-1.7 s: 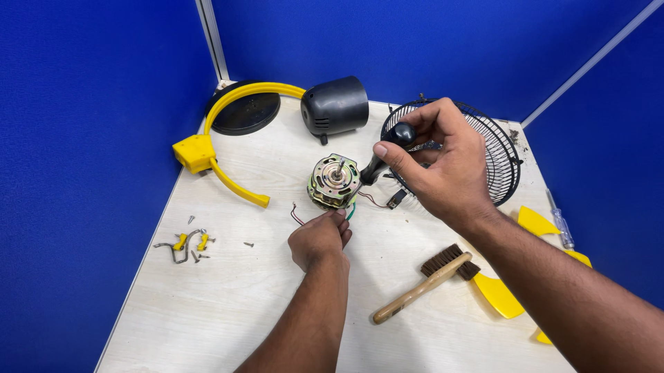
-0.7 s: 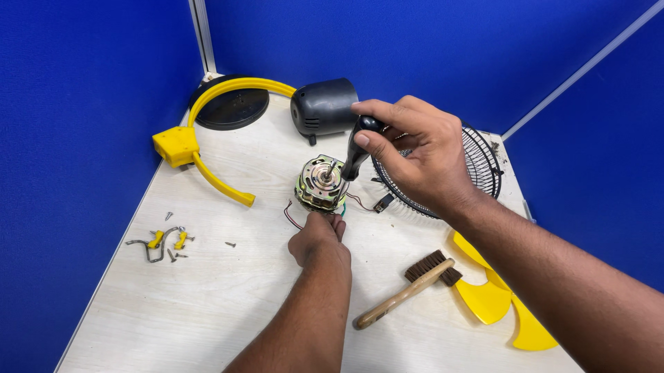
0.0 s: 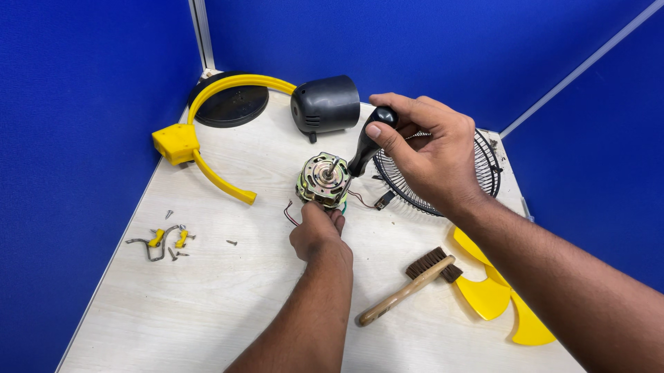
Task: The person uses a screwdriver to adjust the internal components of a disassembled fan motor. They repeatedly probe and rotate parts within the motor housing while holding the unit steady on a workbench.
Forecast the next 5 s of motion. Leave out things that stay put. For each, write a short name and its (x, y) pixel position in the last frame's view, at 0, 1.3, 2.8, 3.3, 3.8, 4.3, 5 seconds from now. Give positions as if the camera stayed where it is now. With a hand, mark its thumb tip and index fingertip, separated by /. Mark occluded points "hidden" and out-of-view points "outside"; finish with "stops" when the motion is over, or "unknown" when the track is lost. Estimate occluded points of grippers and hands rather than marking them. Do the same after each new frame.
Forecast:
black-handled screwdriver: (363, 153) (366, 157) (437, 180) (450, 188) (451, 183) (430, 179) (428, 173)
left hand: (314, 206)/(326, 208) (334, 182)/(330, 209) (373, 227)/(359, 212) (365, 225)/(357, 218) (366, 239)/(359, 241) (326, 218)/(326, 221) (324, 209)/(328, 214)
right hand: (371, 128)/(372, 102) (357, 135)/(391, 119) (462, 137)/(474, 149) (474, 148)/(486, 159) (475, 142)/(486, 154) (454, 136)/(466, 145) (452, 132)/(462, 142)

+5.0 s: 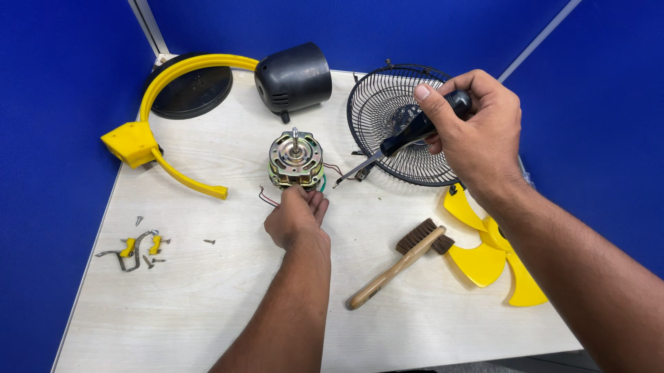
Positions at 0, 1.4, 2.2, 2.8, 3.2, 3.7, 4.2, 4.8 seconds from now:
black-handled screwdriver: (402, 139) (440, 194) (429, 206) (422, 203) stops
left hand: (301, 189)/(306, 193) (351, 215)/(342, 200) (392, 218)/(390, 214) (287, 197)/(289, 196) (294, 205)/(299, 205) (299, 198)/(296, 196) (295, 200)/(296, 197) (283, 195)/(292, 193)
right hand: (422, 90)/(435, 100) (476, 177)/(474, 185) (447, 231)/(455, 210) (308, 201)/(324, 188) (320, 197)/(326, 172) (328, 201)/(322, 182) (334, 190)/(323, 184) (329, 195)/(320, 186)

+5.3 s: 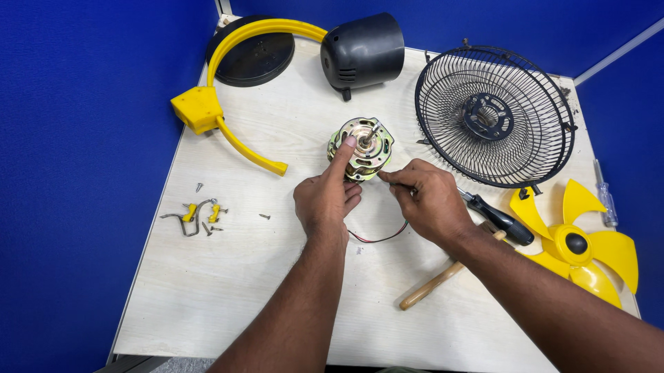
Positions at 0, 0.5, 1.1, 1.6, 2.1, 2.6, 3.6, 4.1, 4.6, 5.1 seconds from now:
small metal motor screw: (400, 193) (400, 193) (400, 193) (400, 193) (400, 193) (400, 193) (400, 193) (393, 188) (385, 183) (376, 177)
right hand: (392, 189)/(382, 179) (391, 191)/(381, 175) (393, 195)/(386, 173) (392, 197)/(386, 170) (390, 198)/(384, 172) (390, 199)/(385, 173) (435, 202)/(432, 185) (399, 199)/(398, 191) (398, 195)/(402, 189) (384, 184)/(381, 174)

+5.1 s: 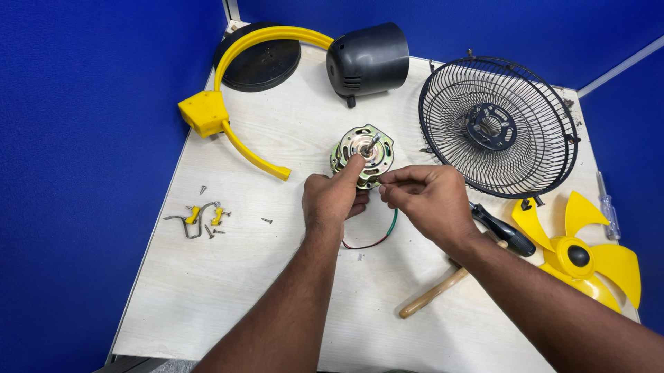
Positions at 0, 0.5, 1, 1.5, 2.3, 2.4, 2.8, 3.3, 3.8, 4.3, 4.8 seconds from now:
black-handled screwdriver: (486, 218) (486, 218) (486, 218) (490, 216) (497, 208) (495, 202) (476, 193) (477, 171) (455, 164) (454, 164) (435, 160)
right hand: (385, 192)/(383, 182) (377, 189)/(375, 187) (384, 199)/(394, 192) (483, 229)/(492, 211) (488, 225)/(498, 204) (484, 214)/(490, 193) (491, 218)/(494, 185) (490, 158)/(516, 119) (466, 153)/(486, 115) (438, 162)/(465, 96) (424, 140)/(425, 98)

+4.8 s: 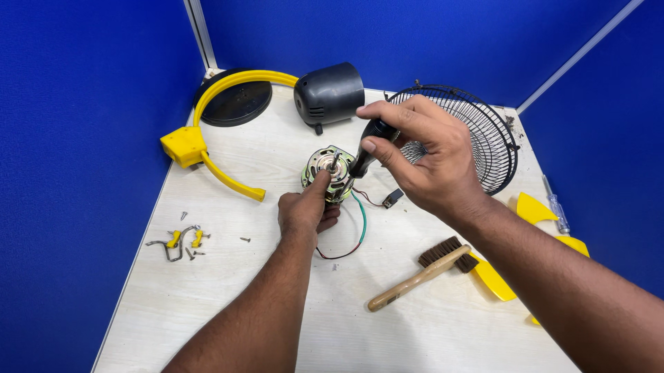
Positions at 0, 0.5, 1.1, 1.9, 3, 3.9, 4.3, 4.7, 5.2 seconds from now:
black-handled screwdriver: (366, 155) (367, 154) (372, 147) (367, 144) (369, 148) (358, 141) (353, 134) (359, 130) (361, 135)
right hand: (365, 146)/(361, 113) (365, 144)/(364, 106) (380, 136)/(371, 94) (378, 135)/(360, 88) (368, 136)/(367, 101) (365, 127)/(356, 92) (371, 129)/(356, 84) (379, 125)/(364, 80) (375, 116)/(361, 83)

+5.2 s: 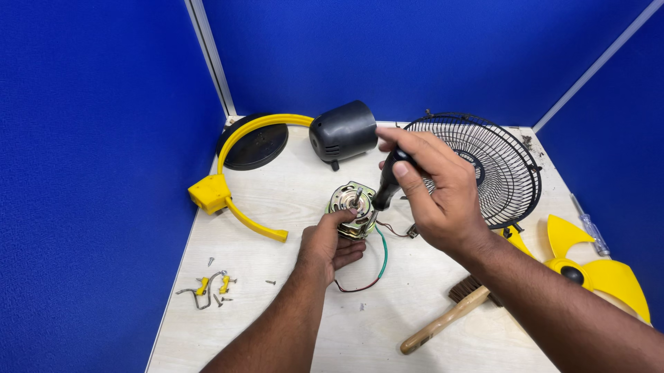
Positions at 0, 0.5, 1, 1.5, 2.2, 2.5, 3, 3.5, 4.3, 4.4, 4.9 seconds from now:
right hand: (398, 163)/(382, 133) (386, 174)/(373, 148) (383, 179)/(378, 151) (392, 180)/(382, 146) (400, 168)/(390, 138) (405, 172)/(388, 135) (393, 165)/(383, 136) (389, 167)/(383, 139) (386, 169)/(382, 143) (391, 164)/(387, 136) (409, 174)/(392, 143)

